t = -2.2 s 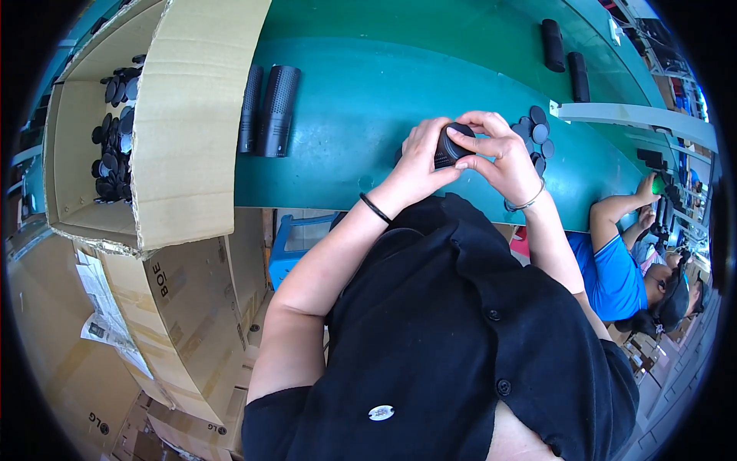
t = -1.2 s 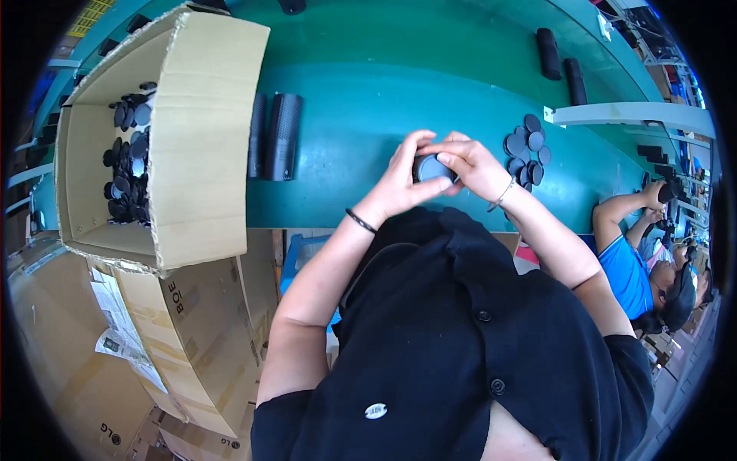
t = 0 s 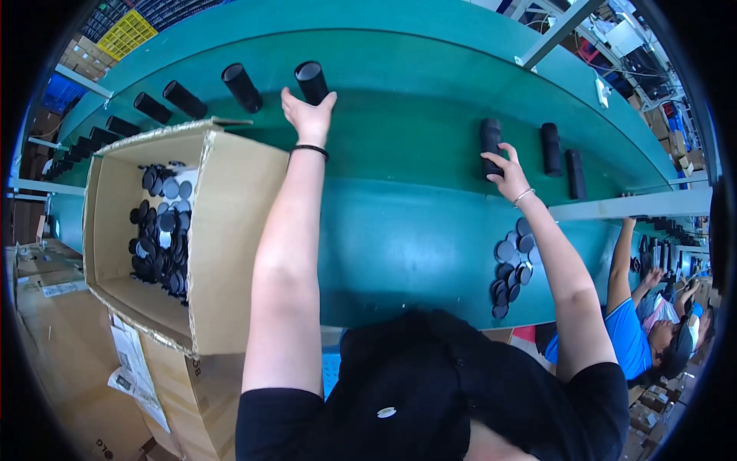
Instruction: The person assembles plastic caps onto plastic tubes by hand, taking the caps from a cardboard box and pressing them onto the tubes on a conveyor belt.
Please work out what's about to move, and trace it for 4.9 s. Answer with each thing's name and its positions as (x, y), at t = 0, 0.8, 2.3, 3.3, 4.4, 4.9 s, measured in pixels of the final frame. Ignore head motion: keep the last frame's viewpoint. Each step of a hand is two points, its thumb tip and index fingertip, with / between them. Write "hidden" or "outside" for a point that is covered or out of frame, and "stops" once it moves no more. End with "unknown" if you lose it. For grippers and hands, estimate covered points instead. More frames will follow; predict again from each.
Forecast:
black plastic tube: (492, 148) (527, 168) stops
black plastic tube: (312, 84) (415, 258) (426, 289) (419, 302) (422, 294) (476, 139)
round black plastic cap: hidden (505, 242) (436, 274) (433, 286) (436, 282) hidden
left hand: (330, 93)/(287, 91) (422, 264)/(406, 230) (442, 290)/(432, 258) (434, 290)/(428, 254) (446, 301)/(437, 252) (319, 77)/(276, 77)
right hand: (490, 178)/(482, 153) (496, 256)/(501, 233) (430, 294)/(432, 260) (439, 287)/(426, 269) (439, 291)/(424, 268) (492, 168)/(479, 147)

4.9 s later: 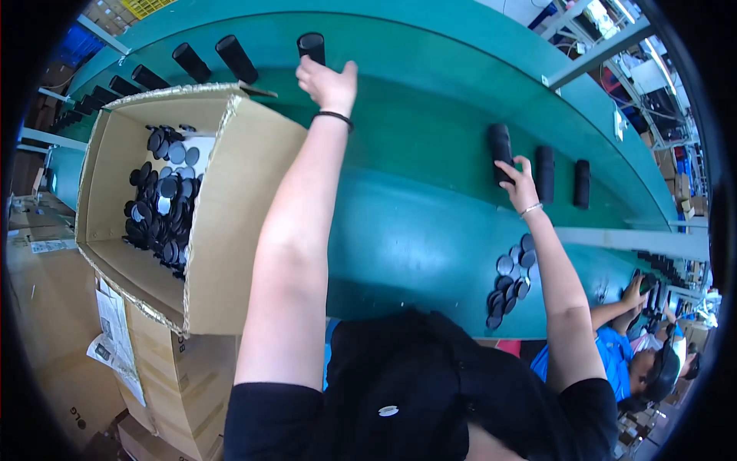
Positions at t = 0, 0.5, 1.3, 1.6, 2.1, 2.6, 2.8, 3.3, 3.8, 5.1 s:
black plastic tube: (500, 153) (552, 185) stops
black plastic tube: (311, 51) (364, 87) (437, 287) (432, 292) (434, 283) (433, 286) stops
round black plastic cap: hidden (527, 240) (459, 262) (455, 274) (445, 280) (446, 283) stops
left hand: (353, 63)/(308, 56) (375, 78)/(349, 59) (442, 302)/(449, 264) (436, 305)/(443, 267) (439, 299)/(440, 255) (438, 300)/(442, 260) (441, 304)/(445, 263) stops
right hand: (507, 184)/(498, 161) (518, 253)/(519, 240) (463, 277)/(471, 254) (473, 271)/(449, 260) (441, 296)/(445, 265) (445, 303)/(444, 273) (443, 302)/(442, 274) (446, 304)/(444, 276) stops

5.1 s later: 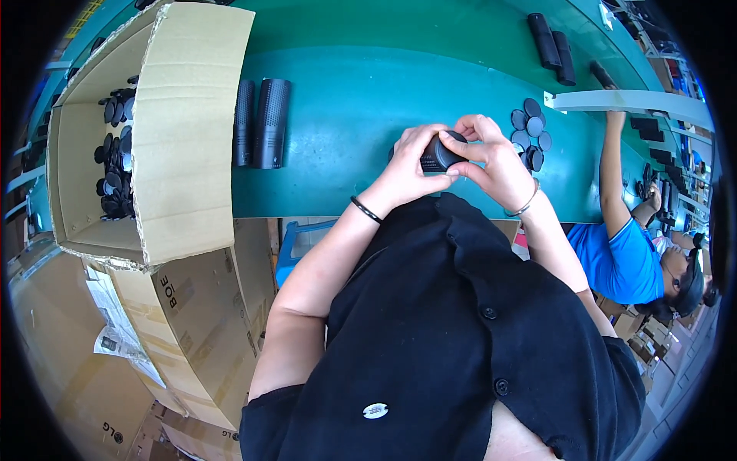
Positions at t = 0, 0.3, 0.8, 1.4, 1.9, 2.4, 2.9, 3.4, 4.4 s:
black plastic tube: (432, 154) (429, 155) (422, 156) (417, 154) (441, 139) (494, 2) (559, 52) stops
black plastic tube: outside outside outside outside outside outside outside (428, 106) (432, 145)
round black plastic cap: (451, 149) (439, 159) (432, 167) (449, 179) (464, 183) hidden hidden hidden hidden
round black plastic cap: hidden hidden hidden hidden hidden hidden hidden (506, 149) (459, 132)
left hand: (451, 173)/(446, 129) (444, 163)/(433, 126) (437, 176)/(418, 125) (456, 199)/(445, 130) (466, 201)/(465, 130) outside outside (420, 129)/(399, 83) (442, 172)/(442, 128)
right hand: (456, 172)/(440, 134) (451, 166)/(437, 134) (436, 152)/(418, 143) (445, 189)/(427, 157) (461, 195)/(449, 158) (504, 60)/(492, 33) (529, 125)/(527, 116) (502, 156)/(513, 141) (479, 127)/(447, 117)

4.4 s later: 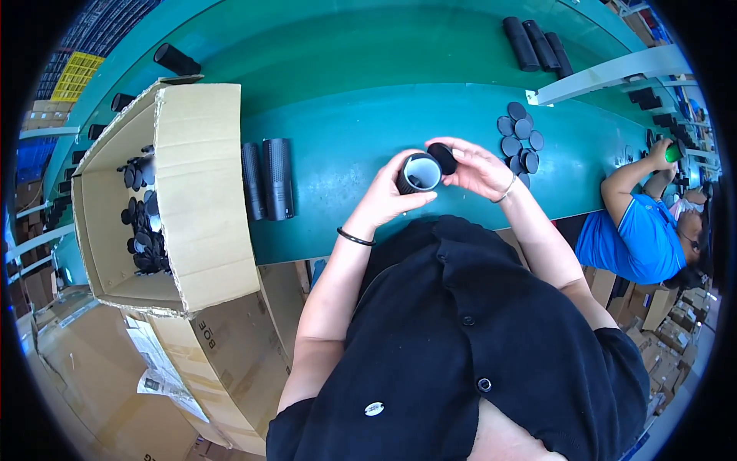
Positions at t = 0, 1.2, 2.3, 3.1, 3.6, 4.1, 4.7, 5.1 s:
round black plastic cap: (441, 158) (439, 170) (450, 177) stops
left hand: (433, 198)/(427, 156) (445, 186)/(428, 151) (459, 190)/(437, 158) (474, 206)/(443, 160) (473, 205)/(442, 160) (462, 192)/(442, 162) unknown
right hand: (458, 149)/(428, 146) (440, 192)/(432, 154) (457, 203)/(443, 166) (468, 196)/(453, 164) (468, 197)/(447, 167) stops

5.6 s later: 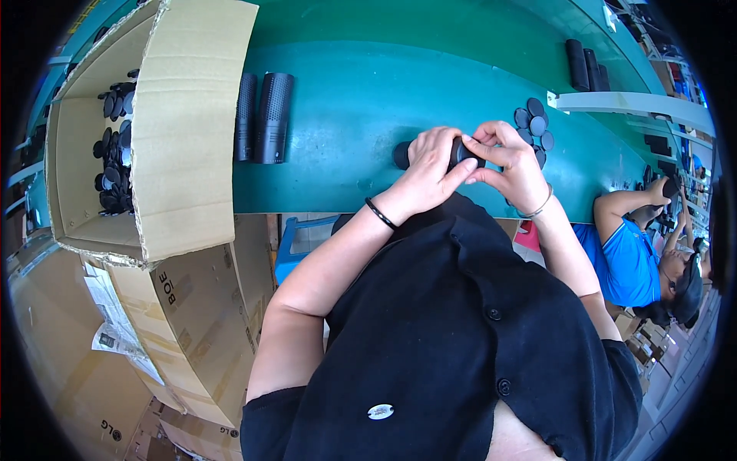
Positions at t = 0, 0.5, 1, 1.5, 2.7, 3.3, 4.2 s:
black plastic tube: (438, 154) (445, 159) (451, 144) (478, 27) (565, 54) stops
black plastic tube: hidden hidden outside outside (420, 98) (430, 137) (426, 138)
round black plastic cap: (472, 153) (463, 169) (446, 153) hidden hidden hidden hidden
round black plastic cap: hidden hidden hidden hidden (516, 122) (460, 122) (459, 126)
left hand: (476, 174)/(457, 132) (462, 180)/(454, 131) (459, 176)/(448, 119) outside (420, 105)/(428, 72) (441, 156)/(444, 116) (448, 160)/(438, 120)
right hand: (474, 176)/(466, 140) (463, 157)/(447, 140) (456, 145)/(437, 139) (481, 64)/(475, 50) (515, 131)/(523, 113) (458, 143)/(466, 105) (459, 147)/(456, 105)

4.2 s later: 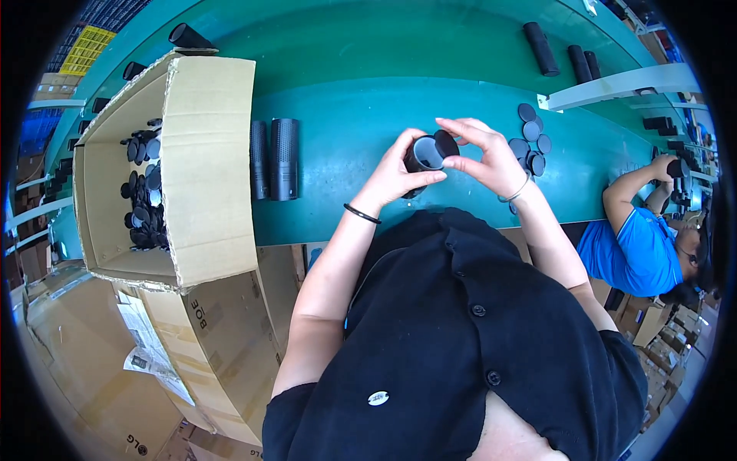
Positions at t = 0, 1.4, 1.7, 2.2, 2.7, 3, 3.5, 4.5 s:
black plastic tube: (419, 161) (435, 166) (435, 168) (437, 168) (444, 165) (447, 163) (444, 169) (434, 173)
round black plastic cap: (447, 145) (448, 158) (455, 158) (452, 160) (457, 154) (459, 153) (457, 167) (448, 170)
left hand: (443, 178)/(430, 142) (458, 192)/(444, 142) (463, 201)/(446, 144) (465, 206)/(447, 142) (473, 204)/(448, 137) (475, 204)/(449, 135) (466, 185)/(448, 142) (451, 187)/(430, 138)
right hand: (449, 165)/(441, 127) (458, 181)/(440, 152) (462, 184)/(447, 149) (461, 184)/(442, 153) (466, 174)/(448, 147) (471, 173)/(448, 148) (466, 164)/(452, 145) (448, 178)/(430, 154)

